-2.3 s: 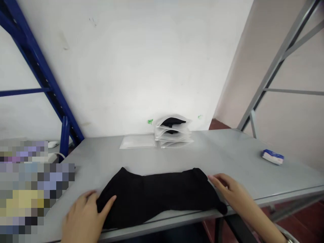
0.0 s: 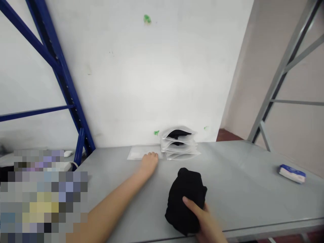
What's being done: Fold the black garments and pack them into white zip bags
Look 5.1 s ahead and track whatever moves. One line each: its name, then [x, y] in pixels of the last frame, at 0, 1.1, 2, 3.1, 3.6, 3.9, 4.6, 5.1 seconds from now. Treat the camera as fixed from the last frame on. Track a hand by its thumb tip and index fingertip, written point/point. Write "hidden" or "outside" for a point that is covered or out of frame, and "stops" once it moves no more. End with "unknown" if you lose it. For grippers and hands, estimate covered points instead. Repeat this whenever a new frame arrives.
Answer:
black garment: [186, 199] [188, 203] [174, 221] [170, 201] [164, 214] [160, 224] [199, 195] [199, 197]
white zip bag: [143, 153] hidden [137, 212] [161, 199] [162, 212] [163, 222] [146, 191] [146, 154]
right hand: [186, 193]/[184, 188] [190, 192]/[189, 188] [165, 241]/[156, 198] [168, 205]/[166, 185] unknown

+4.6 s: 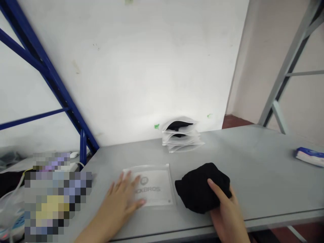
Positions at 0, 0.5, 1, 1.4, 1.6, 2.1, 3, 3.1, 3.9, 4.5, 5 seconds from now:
black garment: [202, 188] [203, 189] [176, 191] [170, 200] [170, 195] [148, 195] [152, 193] [155, 186] [151, 204] [157, 202] [157, 202]
black garment: [178, 126] [178, 126] [178, 126] [178, 126] [178, 126] [178, 126] [178, 126] [178, 126] [178, 126] [178, 126] [172, 124]
white zip bag: [148, 187] [148, 150] [142, 148] stops
white zip bag: [179, 127] [179, 127] [179, 127] [179, 127] [179, 127] [179, 127] [179, 127] [179, 127] [179, 127] [179, 127] [168, 128]
left hand: [140, 199]/[136, 178] [146, 153]/[145, 147] [178, 212]/[170, 176] [146, 197]/[140, 179] [170, 215]/[169, 191] [144, 203]/[143, 188] [155, 181]/[153, 163] [144, 181]/[141, 164] unknown
right hand: [211, 180]/[217, 172] [211, 177]/[218, 170] [198, 193]/[189, 180] [192, 177]/[192, 167] [191, 191]/[189, 171] [194, 190]/[189, 183] [195, 191]/[187, 188] [196, 185]/[187, 180] [201, 204]/[191, 193] [181, 143]/[179, 143] [174, 122]/[173, 120]

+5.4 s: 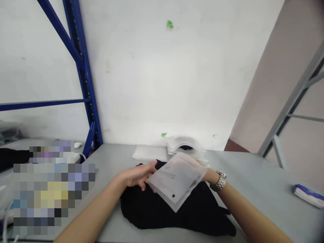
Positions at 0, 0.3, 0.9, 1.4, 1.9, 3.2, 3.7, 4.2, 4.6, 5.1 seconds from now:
black garment: [186, 144] [192, 155] [206, 144] [174, 159] [168, 172] [165, 173] [146, 165] [142, 161] [166, 156] [176, 165]
white zip bag: [177, 180] [174, 181] [152, 151] stops
left hand: [157, 160]/[161, 176] [153, 161]/[147, 161] [140, 145]/[138, 144] [179, 177]/[173, 157] [166, 160]/[167, 160] [149, 148]/[156, 150] [143, 136]/[147, 137] [114, 124]/[114, 128] [124, 132]/[123, 133] [176, 149]/[173, 132]

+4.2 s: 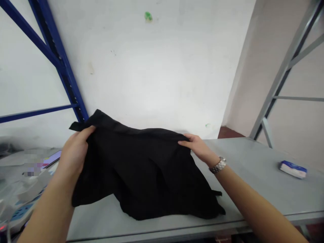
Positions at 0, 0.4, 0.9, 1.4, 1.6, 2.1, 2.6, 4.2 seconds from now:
black garment: [132, 159] [155, 151] [160, 158] [170, 151] [173, 143] [169, 160] [171, 182] [174, 194]
black garment: [179, 140] [179, 140] [179, 140] [179, 140] [179, 140] [179, 140] [179, 140] [171, 172]
white zip bag: [180, 139] [180, 139] [180, 139] [180, 139] [180, 139] [180, 139] [180, 139] [166, 178]
left hand: [100, 126]/[102, 130] [113, 133]/[113, 134] [162, 143]/[159, 128] [134, 174]/[127, 161] [207, 213]/[181, 184] [131, 159]/[134, 153] [125, 190]/[133, 186] [155, 162]/[154, 163]
right hand: [179, 142]/[176, 141] [195, 128]/[194, 132] [163, 135]/[159, 129] [192, 112]/[193, 109] [197, 101]/[194, 105] [212, 116]/[206, 120] [218, 188]/[221, 196] [172, 164]/[168, 163]

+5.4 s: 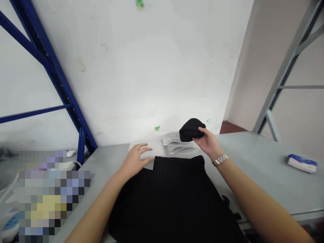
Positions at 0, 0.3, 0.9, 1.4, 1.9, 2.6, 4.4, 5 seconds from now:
black garment: [192, 130] [190, 128] [171, 180] [177, 162] [185, 184] [179, 197] [154, 215] [154, 215]
white zip bag: [177, 142] [177, 142] [177, 142] [177, 142] [177, 142] [177, 142] hidden [165, 176]
left hand: [153, 163]/[154, 154] [167, 205]/[172, 174] [161, 171]/[157, 151] [148, 188]/[154, 163] [124, 191]/[129, 182] [170, 182]/[173, 180] [162, 187]/[163, 163] [149, 157]/[150, 156]
right hand: [198, 128]/[199, 125] [197, 127]/[196, 125] [181, 142]/[177, 134] [197, 119]/[202, 125] [217, 123]/[214, 125] [205, 182]/[196, 171] unknown

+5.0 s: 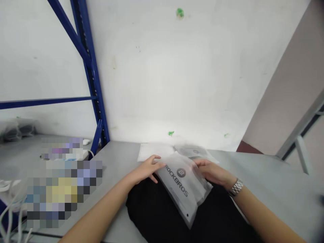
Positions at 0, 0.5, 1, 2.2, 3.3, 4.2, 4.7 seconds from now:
black garment: [186, 182] [189, 185] [209, 138] [183, 180] [184, 183] [197, 193] [181, 206]
white zip bag: [183, 184] [181, 184] [156, 149] [164, 150] stops
left hand: [165, 160]/[163, 159] [160, 156]/[159, 159] [143, 145]/[141, 143] [169, 161]/[170, 161] [159, 175]/[159, 175] [140, 146]/[137, 150] [145, 170]/[146, 167]
right hand: [195, 167]/[189, 166] [191, 172]/[185, 162] [213, 143]/[215, 142] [191, 164]/[188, 158] [204, 169]/[204, 170] [246, 151]/[243, 152] [204, 166]/[201, 160]

